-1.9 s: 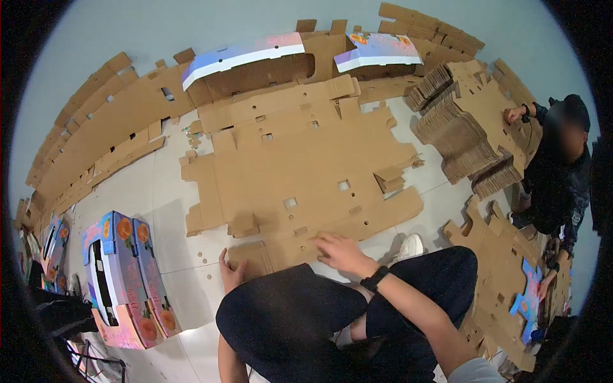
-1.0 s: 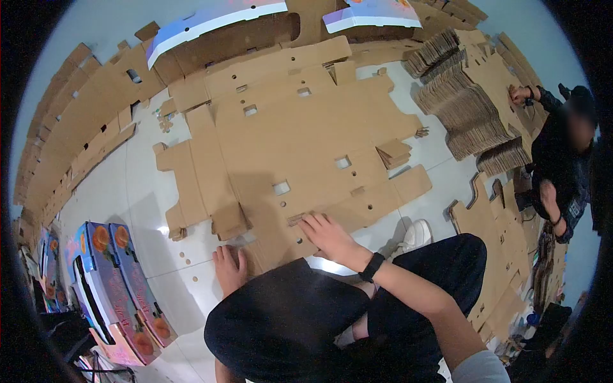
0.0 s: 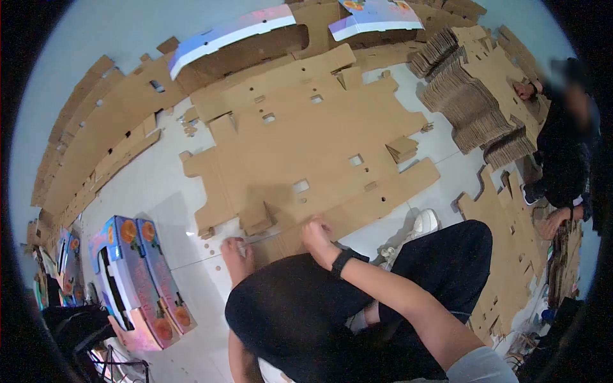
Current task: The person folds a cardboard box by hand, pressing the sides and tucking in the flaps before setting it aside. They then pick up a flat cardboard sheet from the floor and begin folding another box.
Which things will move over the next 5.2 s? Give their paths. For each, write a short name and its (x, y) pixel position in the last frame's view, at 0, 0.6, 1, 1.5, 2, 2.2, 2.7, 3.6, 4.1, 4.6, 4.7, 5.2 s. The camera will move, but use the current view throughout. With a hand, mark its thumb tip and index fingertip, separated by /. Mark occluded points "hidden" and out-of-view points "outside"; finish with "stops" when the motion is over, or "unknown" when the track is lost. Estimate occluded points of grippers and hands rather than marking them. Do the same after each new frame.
printed peach cardboard box: (126, 282) (136, 282) (150, 161) (349, 171) (350, 174) (349, 173) (349, 175) (355, 182) (330, 168) (335, 174) (335, 172) (329, 162)
left hand: (243, 248)/(236, 241) (139, 310)/(135, 313) (154, 270)/(130, 261) (360, 202)/(340, 195) (368, 203)/(351, 202) (366, 198)/(346, 193) (364, 203)/(346, 199) (368, 210)/(354, 207) (351, 195)/(333, 195) (347, 197)/(333, 197) (346, 194)/(334, 196) (347, 185)/(332, 188)
right hand: (316, 233)/(317, 223) (332, 271)/(324, 265) (364, 298)/(351, 277) (399, 197)/(392, 179) (402, 178)/(398, 159) (401, 181)/(395, 159) (408, 186)/(386, 166) (418, 199)/(397, 183) (370, 237)/(359, 227) (365, 230)/(361, 230) (365, 229)/(363, 232) (366, 220)/(362, 213)

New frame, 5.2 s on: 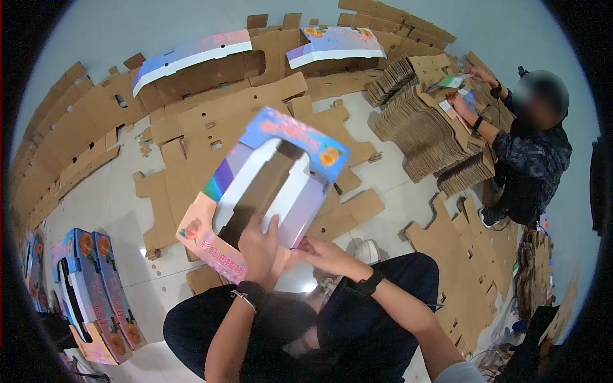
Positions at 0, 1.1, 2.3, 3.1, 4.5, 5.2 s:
printed peach cardboard box: (265, 193) (232, 207) (285, 209) (284, 212) (286, 208) (293, 207)
left hand: (277, 219)/(264, 220) (257, 198)/(224, 188) (288, 241)/(269, 225) (302, 243)/(295, 237) (309, 244)/(290, 248) (228, 237)/(213, 225)
right hand: (295, 253)/(295, 245) (311, 245)/(306, 216) (325, 250)/(322, 241) (310, 245)/(319, 247) (310, 231)/(299, 215) (363, 227)/(362, 227)

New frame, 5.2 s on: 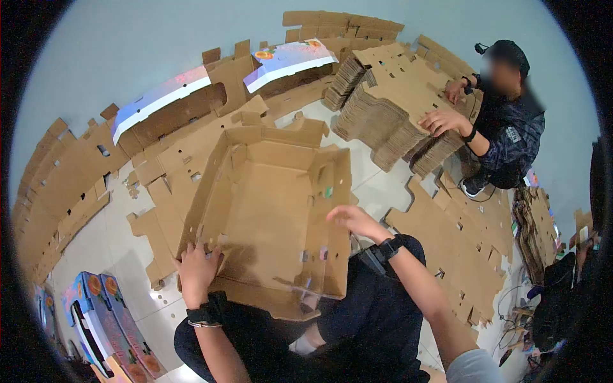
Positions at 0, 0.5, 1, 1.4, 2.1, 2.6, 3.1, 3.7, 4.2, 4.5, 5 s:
printed peach cardboard box: (268, 215) (284, 164) (243, 192) (238, 195) (235, 196) (236, 197) (233, 200) (200, 202) stops
printed peach cardboard box: (101, 330) (101, 330) (101, 330) (101, 330) (101, 330) (101, 330) (101, 330) (102, 332) (132, 188) (246, 159) (268, 198)
left hand: (216, 250)/(202, 243) (132, 297)/(116, 268) (221, 242)/(219, 234) (257, 270)/(246, 251) (269, 276)/(261, 252) (275, 271)/(260, 255) (161, 275)/(145, 257) (127, 361)/(99, 352) (153, 264)/(116, 229) (270, 215)/(238, 194) (230, 223)/(220, 214)
right hand: (334, 220)/(333, 221) (351, 120)/(346, 123) (279, 249)/(273, 251) (279, 254)/(272, 255) (287, 237)/(283, 237) (327, 223)/(337, 208) (325, 225)/(332, 218) (292, 268)/(290, 262) (279, 241)/(266, 222) (294, 210)/(289, 186) (295, 223)/(306, 225)

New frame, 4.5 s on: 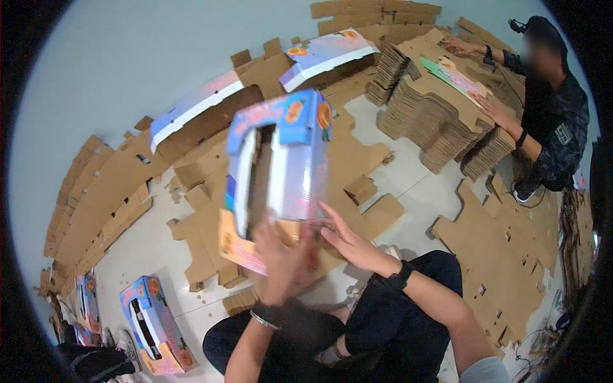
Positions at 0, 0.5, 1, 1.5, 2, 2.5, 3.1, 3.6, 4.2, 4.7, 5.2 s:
printed peach cardboard box: (273, 182) (302, 212) (307, 220) (303, 222) (302, 224) (304, 224) (297, 210) (303, 218) (293, 234) (300, 236) (260, 202)
left hand: (303, 235)/(269, 213) (267, 236)/(257, 226) (272, 248)/(266, 247) (259, 263)/(254, 267) (257, 257)/(260, 246) (262, 263)/(266, 256) (261, 262)/(266, 255) (253, 272)/(259, 270) (329, 329)/(330, 308) (325, 321)/(330, 304) (168, 285)/(154, 262)
right hand: (326, 234)/(323, 206) (332, 239)/(344, 240) (343, 224)/(350, 218) (339, 204)/(350, 178) (351, 195)/(354, 175) (285, 133)/(281, 118) (257, 186)/(258, 185) (347, 261)/(343, 254) (337, 234)/(343, 225) (387, 208)/(379, 198) (369, 239)/(361, 230)

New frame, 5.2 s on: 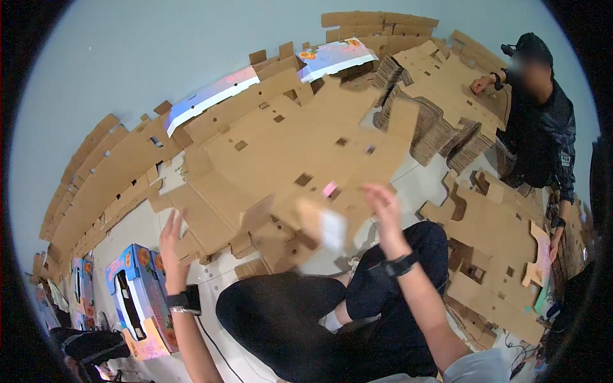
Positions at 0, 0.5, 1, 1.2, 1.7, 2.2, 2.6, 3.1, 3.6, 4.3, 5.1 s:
printed peach cardboard box: (287, 163) (285, 186) (281, 184) (283, 183) (282, 181) (282, 182) (280, 179) (281, 181) (235, 194) stops
printed peach cardboard box: (137, 302) (137, 302) (137, 302) (137, 302) (137, 302) (137, 302) (137, 302) (137, 302) (139, 303) (141, 285) (292, 203)
left hand: (192, 240)/(183, 217) (219, 261)/(213, 247) (249, 275)/(247, 257) (243, 280)/(239, 265) (246, 280)/(247, 260) (251, 282)/(247, 259) (246, 270)/(247, 258) (251, 280)/(245, 260) (162, 303)/(142, 293) (141, 307)/(147, 315) (310, 214)/(304, 208)
right hand: (369, 196)/(363, 190) (306, 254)/(298, 247) (325, 207)/(323, 207) (378, 189)/(380, 181) (374, 179)/(382, 181) (372, 187)/(376, 188) (363, 178)/(370, 174) (356, 194)/(353, 185) (351, 220)/(329, 199) (358, 252)/(340, 240) (341, 191)/(333, 179)

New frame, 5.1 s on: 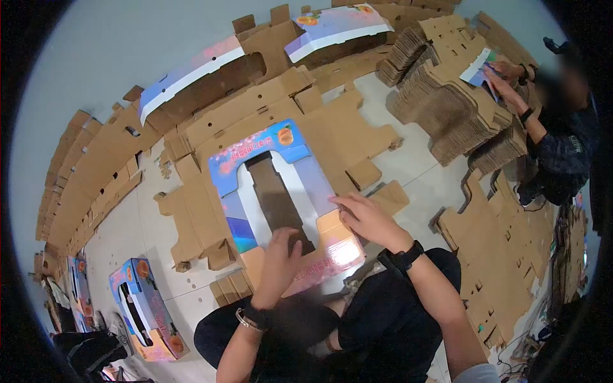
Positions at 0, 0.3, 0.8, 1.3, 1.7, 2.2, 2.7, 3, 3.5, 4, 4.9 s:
printed peach cardboard box: (283, 206) (284, 211) (297, 221) (297, 218) (298, 221) (297, 219) (297, 221) (300, 217) (295, 217) (300, 217) (295, 213)
left hand: (299, 242)/(292, 233) (263, 251)/(256, 245) (271, 259)/(264, 264) (259, 260)/(255, 265) (259, 261)/(254, 268) (270, 258)/(258, 236) (279, 258)/(265, 242) (280, 260)/(265, 244) (281, 259)/(262, 239) (280, 264)/(267, 246) (252, 299)/(238, 306)
right hand: (343, 214)/(332, 196) (335, 213)/(340, 211) (341, 232)/(345, 235) (347, 220)/(354, 231) (344, 207)/(338, 196) (333, 188)/(342, 158) (295, 207)/(289, 188) (255, 225)/(244, 202) (247, 225)/(218, 205) (320, 228)/(313, 189) (389, 202)/(391, 203)

